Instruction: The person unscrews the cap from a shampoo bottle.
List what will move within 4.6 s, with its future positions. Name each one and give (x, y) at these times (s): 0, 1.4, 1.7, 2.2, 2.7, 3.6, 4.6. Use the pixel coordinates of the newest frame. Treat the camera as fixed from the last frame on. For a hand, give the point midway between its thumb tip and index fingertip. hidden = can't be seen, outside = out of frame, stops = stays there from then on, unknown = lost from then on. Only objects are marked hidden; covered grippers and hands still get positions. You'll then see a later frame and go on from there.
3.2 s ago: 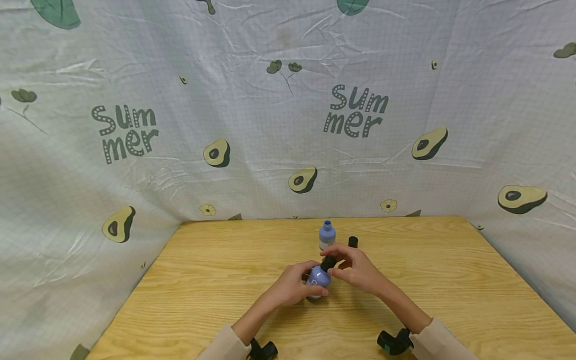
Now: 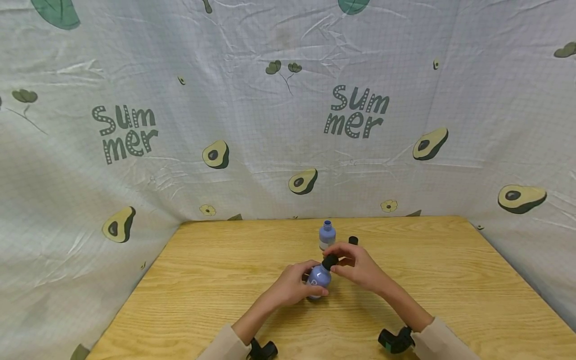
blue shampoo bottle: (318, 282) (291, 249) (284, 243) (282, 241) stops
black bottle cap: (329, 262) (344, 248) (342, 251) (339, 255) (336, 256) (311, 243) (299, 248)
left hand: (323, 278) (293, 244) (285, 238) (283, 238) stops
right hand: (322, 261) (336, 247) (334, 250) (330, 253) (328, 253) (305, 242) (295, 249)

